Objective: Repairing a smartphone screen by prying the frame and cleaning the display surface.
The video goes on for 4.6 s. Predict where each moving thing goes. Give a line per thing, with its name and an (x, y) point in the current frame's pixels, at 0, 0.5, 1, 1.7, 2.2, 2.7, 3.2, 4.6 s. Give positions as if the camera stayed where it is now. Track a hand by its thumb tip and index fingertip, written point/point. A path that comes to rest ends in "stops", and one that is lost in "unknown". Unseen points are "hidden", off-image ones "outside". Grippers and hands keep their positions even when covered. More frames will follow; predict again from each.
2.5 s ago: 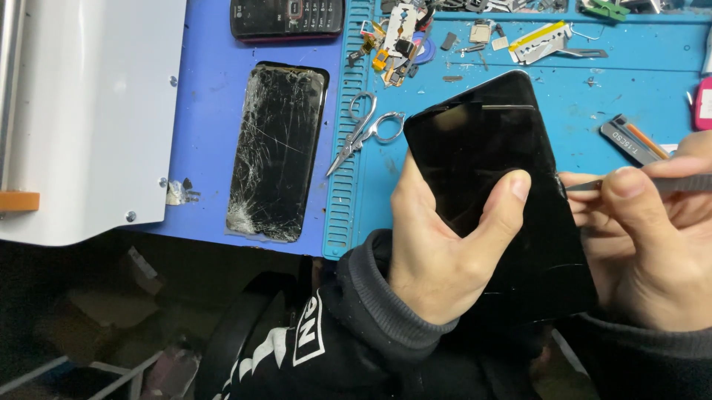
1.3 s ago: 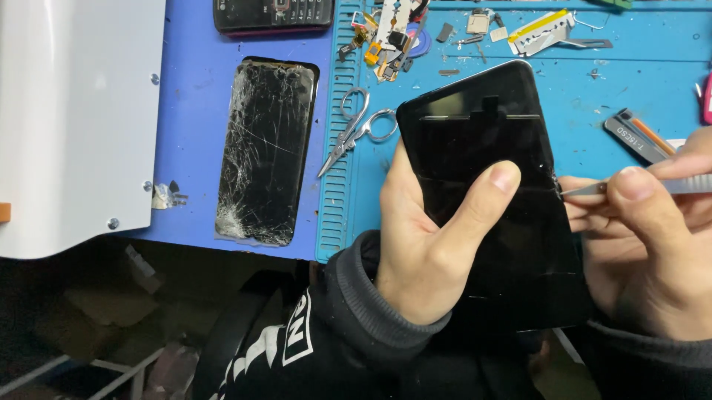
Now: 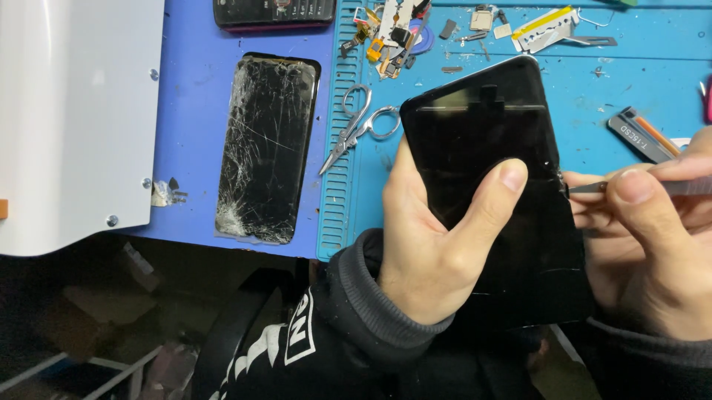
black smartphone: (501, 196) (487, 197) (496, 202) (498, 179) (499, 178) (498, 183) stops
metal tweezers: (651, 187) (652, 186) (651, 181) (636, 182) stops
left hand: (515, 169)/(494, 140) (495, 160)/(477, 118) (505, 163)/(490, 123) (507, 164)/(489, 123) (517, 171)/(488, 126) stops
right hand: (630, 181)/(656, 178) (638, 181)/(660, 180) (649, 182)/(667, 186) (647, 177)/(622, 196) (640, 183)/(621, 205) (640, 174)/(649, 180) (640, 178)/(647, 181) (637, 182)/(651, 185)

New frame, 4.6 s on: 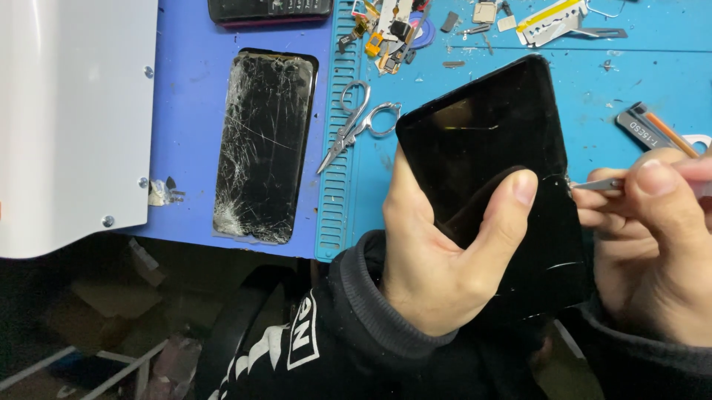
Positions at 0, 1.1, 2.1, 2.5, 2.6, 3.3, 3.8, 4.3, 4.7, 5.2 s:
black smartphone: (503, 196) (502, 197) (504, 200) (514, 211) (498, 199) (502, 196) (503, 193) (497, 192) stops
metal tweezers: (651, 187) (652, 189) (653, 192) (662, 176) (665, 175) (652, 176) (650, 181) stops
left hand: (526, 183)/(489, 129) (522, 182)/(491, 122) (525, 189)/(497, 132) (531, 197)/(502, 139) (518, 184)/(493, 130) (517, 188)/(495, 134) (524, 189)/(502, 135) (515, 184)/(486, 123) (516, 185)/(491, 129) (514, 188)/(489, 129)
right hand: (650, 189)/(665, 192) (654, 192)/(673, 199) (653, 199)/(668, 205) (684, 181)/(664, 196) (686, 177)/(655, 199) (689, 184)/(651, 163) (667, 182)/(637, 206) (657, 186)/(657, 188) (660, 189)/(659, 183) (652, 185)/(659, 186)

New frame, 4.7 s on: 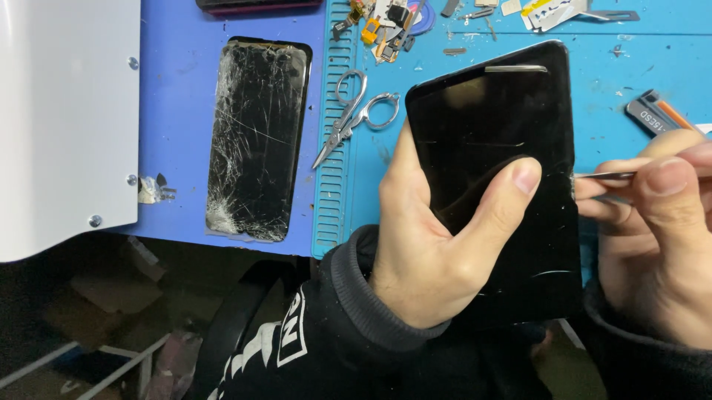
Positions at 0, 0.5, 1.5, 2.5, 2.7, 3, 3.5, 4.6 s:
left hand: (522, 178)/(496, 120) (520, 181)/(494, 121) (523, 182)/(496, 119) (523, 181)/(492, 120) (522, 183)/(494, 116) (522, 181)/(489, 114) (505, 175)/(491, 132) (509, 172)/(490, 124)
right hand: (666, 182)/(664, 176) (658, 178)/(664, 180) (658, 177)/(666, 177) (655, 179)/(663, 177) (653, 178)/(661, 178) (643, 178)/(660, 177) (652, 170)/(653, 175) (663, 161)/(633, 168)

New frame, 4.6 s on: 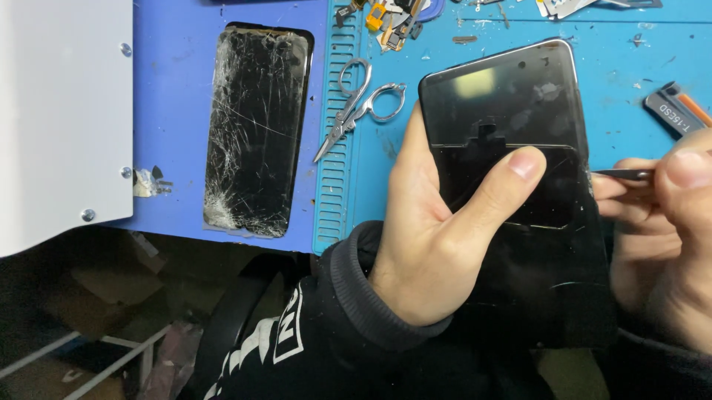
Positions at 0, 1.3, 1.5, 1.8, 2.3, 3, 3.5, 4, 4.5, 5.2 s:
black smartphone: (515, 196) (507, 186) (508, 187) (504, 190) (505, 191) (503, 190) (505, 188) (502, 191) (494, 193) (494, 190)
left hand: (522, 170)/(502, 119) (534, 180)/(503, 112) (534, 180)/(502, 110) (536, 176)/(505, 101) (530, 174)/(491, 89) (529, 167)/(501, 101) (530, 169)/(500, 96) (523, 167)/(492, 101) (511, 162)/(484, 102) (503, 156)/(486, 115)
right hand: (685, 159)/(652, 166) (659, 177)/(677, 175) (654, 180)/(677, 173) (647, 180)/(674, 173) (656, 176)/(680, 177) (653, 182)/(683, 176) (655, 174)/(678, 170) (670, 176)/(644, 187) (663, 176)/(626, 195) (641, 172)/(617, 181)

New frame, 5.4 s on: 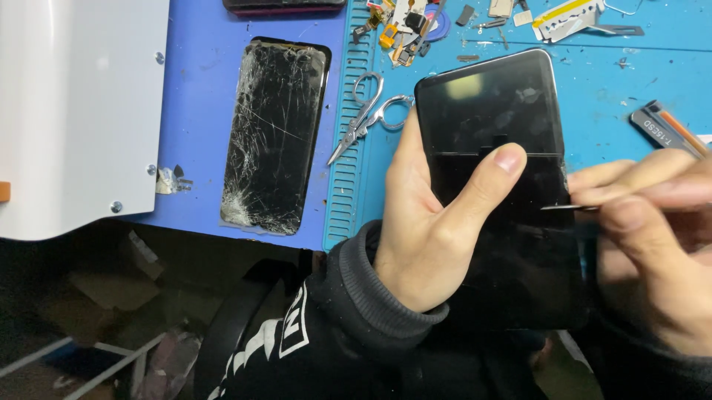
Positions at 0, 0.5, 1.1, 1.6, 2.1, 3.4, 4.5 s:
metal tweezers: (617, 208) (618, 212) (641, 169) (652, 173) (651, 183) (653, 187) (648, 185)
left hand: (512, 162)/(494, 122) (510, 160)/(493, 118) (518, 172)/(502, 124) (513, 167)/(497, 117) (517, 167)/(498, 117) (533, 172)/(503, 100) (527, 174)/(503, 116)
right hand: (653, 192)/(635, 186) (630, 212)/(631, 206) (648, 168)/(631, 179) (676, 156)/(644, 181) (669, 173)/(626, 180) (661, 188)/(671, 186) (658, 183)/(642, 198)

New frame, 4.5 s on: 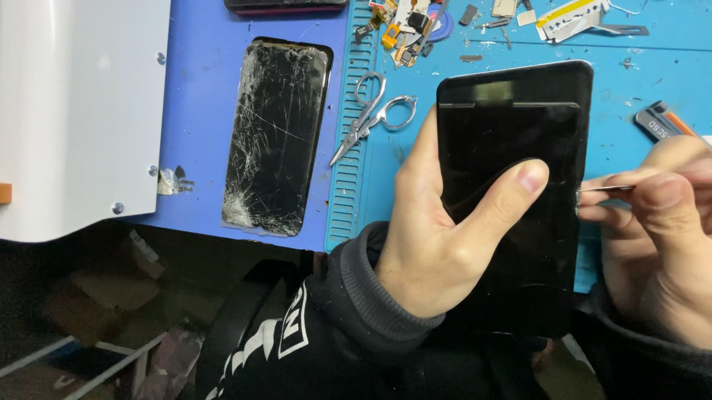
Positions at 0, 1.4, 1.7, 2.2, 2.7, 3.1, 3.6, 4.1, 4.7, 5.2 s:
left hand: (531, 178)/(507, 118) (539, 184)/(513, 110) (536, 181)/(504, 113) (533, 179)/(508, 110) (533, 167)/(513, 106) (529, 163)/(512, 124) (523, 170)/(508, 126) (520, 172)/(508, 131) (522, 170)/(508, 127) (522, 172)/(512, 138)
right hand: (661, 186)/(645, 201) (653, 189)/(675, 193) (651, 188)/(670, 195) (663, 184)/(666, 185) (648, 192)/(659, 196) (647, 187)/(665, 190) (678, 171)/(653, 187) (674, 173)/(636, 197) (660, 166)/(634, 184) (673, 174)/(632, 192)

